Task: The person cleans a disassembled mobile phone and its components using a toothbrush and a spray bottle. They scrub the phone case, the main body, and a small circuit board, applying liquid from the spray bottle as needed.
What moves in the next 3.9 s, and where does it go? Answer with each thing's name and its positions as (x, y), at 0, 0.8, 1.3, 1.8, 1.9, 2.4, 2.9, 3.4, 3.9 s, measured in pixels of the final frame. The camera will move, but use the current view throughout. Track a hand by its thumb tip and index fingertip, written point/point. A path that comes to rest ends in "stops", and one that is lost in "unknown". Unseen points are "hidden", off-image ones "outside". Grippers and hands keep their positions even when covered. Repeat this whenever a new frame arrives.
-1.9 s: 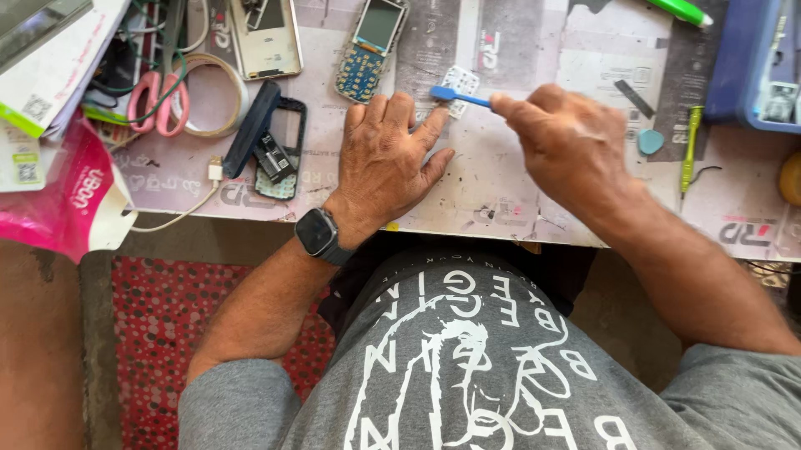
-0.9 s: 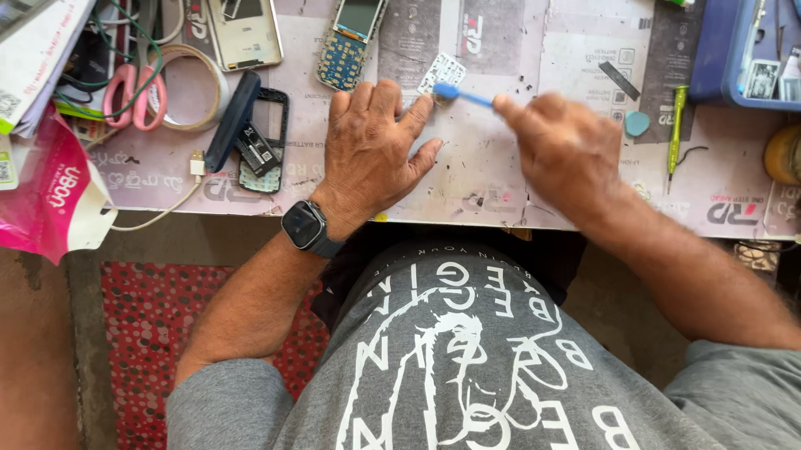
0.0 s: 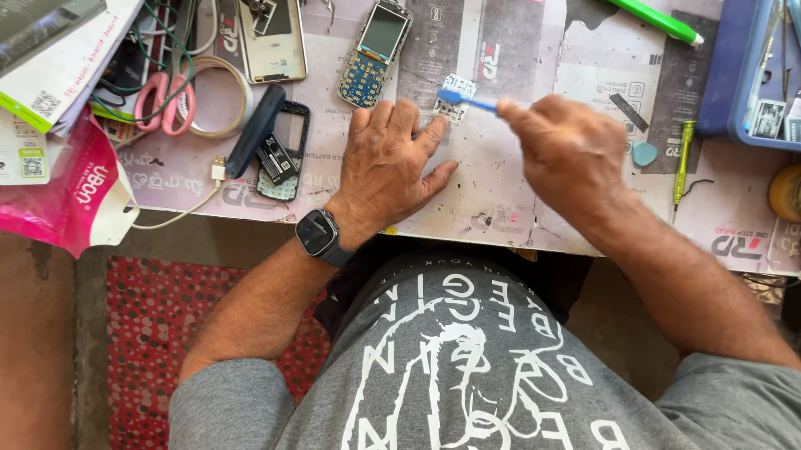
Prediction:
blue toothbrush: (497, 110) (500, 105) (496, 106) (510, 90) (500, 105) (511, 131) (518, 86) (647, 19) hidden
left hand: (455, 167)/(444, 120) (457, 168)/(436, 116) (461, 172)/(438, 106) (460, 174)/(436, 108) (459, 174)/(435, 108) (461, 171)/(436, 105) (456, 171)/(434, 110) (459, 167)/(440, 107) (443, 145)/(424, 83)
right hand: (525, 104)/(518, 100) (516, 122)/(506, 106) (512, 121)/(500, 103) (520, 107)/(512, 102) (519, 109)/(510, 100) (534, 130)/(526, 119) (532, 96)/(526, 87) (670, 37)/(666, 34) (568, 62)/outside

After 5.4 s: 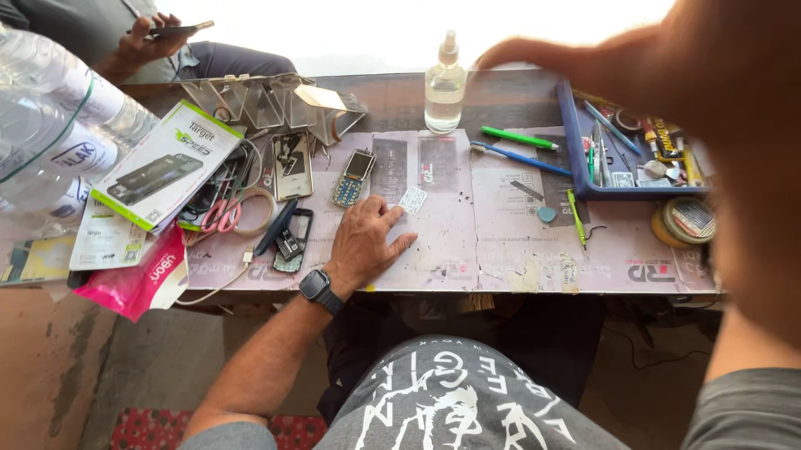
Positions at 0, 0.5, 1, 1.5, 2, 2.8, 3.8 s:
small white keypad membrane: (412, 200) (412, 200) (412, 200) (400, 222) (402, 233) (432, 260) (477, 257)
left hand: (414, 238)/(400, 212) (416, 241)/(402, 230) (416, 265)/(409, 253) (394, 258)/(399, 249) (382, 255)/(388, 236) (407, 266)/(408, 251) (393, 256)/(394, 253)
right hand: (535, 186)/(572, 17) (559, 298)/(472, 257) (445, 239)/(452, 232) (417, 246)/(397, 236) (421, 261)/(402, 242) (449, 282)/(459, 261) (492, 266)/(495, 263)

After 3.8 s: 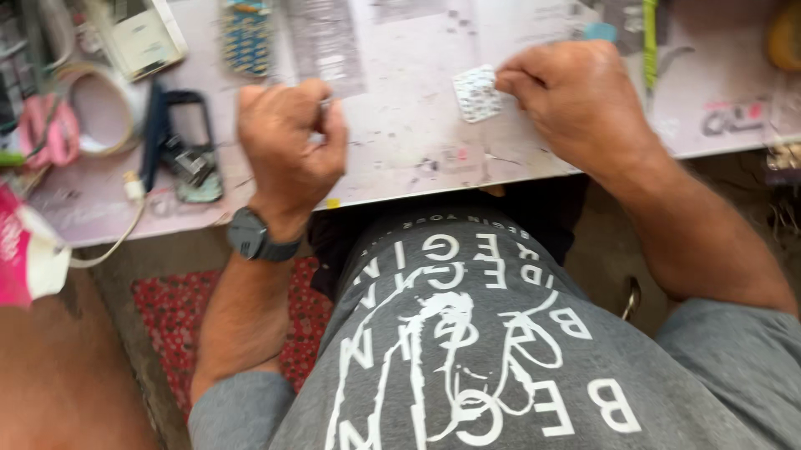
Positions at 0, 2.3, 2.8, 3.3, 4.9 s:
small white keypad membrane: (477, 94) (466, 90) (480, 91) (528, 50) hidden
phone body with screen and blue circuit board: (248, 30) (205, 1) outside (311, 42) (365, 113)
yellow and purple glue tube: hidden hidden (521, 53) outside (534, 25)
left hand: (334, 104)/(333, 100) outside outside (335, 38)/(306, 2) (376, 108)/(398, 41)
right hand: (500, 88)/(505, 80) outside (478, 101)/(513, 37) (556, 39)/outside outside/(550, 7)

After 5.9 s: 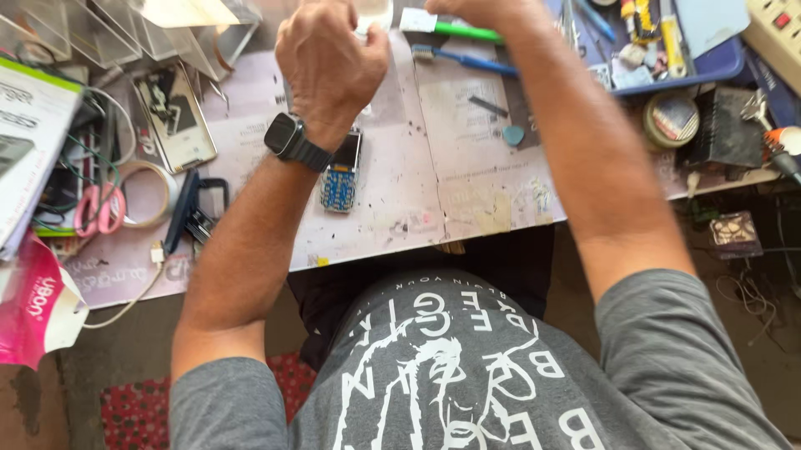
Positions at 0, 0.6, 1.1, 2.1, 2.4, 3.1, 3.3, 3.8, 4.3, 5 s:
small white keypad membrane: (418, 20) (433, 88) (448, 158) (456, 137) (447, 126) hidden hidden hidden hidden hidden
yellow and purple glue tube: hidden hidden (507, 89) (473, 84) (471, 99) (405, 86) (421, 85) (448, 83) (432, 60) (453, 85)
left hand: (365, 25)/(349, 29) (353, 51)/(339, 43) (450, 178)/(442, 158) (461, 214)/(440, 149) (456, 199)/(434, 126) (357, 151)/(342, 134) (363, 138)/(356, 137) (357, 121)/(358, 141) (368, 108)/(354, 106) (380, 126)/(369, 116)
right hand: (425, 14)/(448, 9) (460, 72)/(482, 61) (479, 115)/(498, 93) (480, 120)/(486, 96) (462, 123)/(472, 94) (404, 78)/(404, 84) (404, 94)/(402, 77) (425, 98)/(426, 70) (430, 83)/(427, 51) (439, 101)/(433, 79)

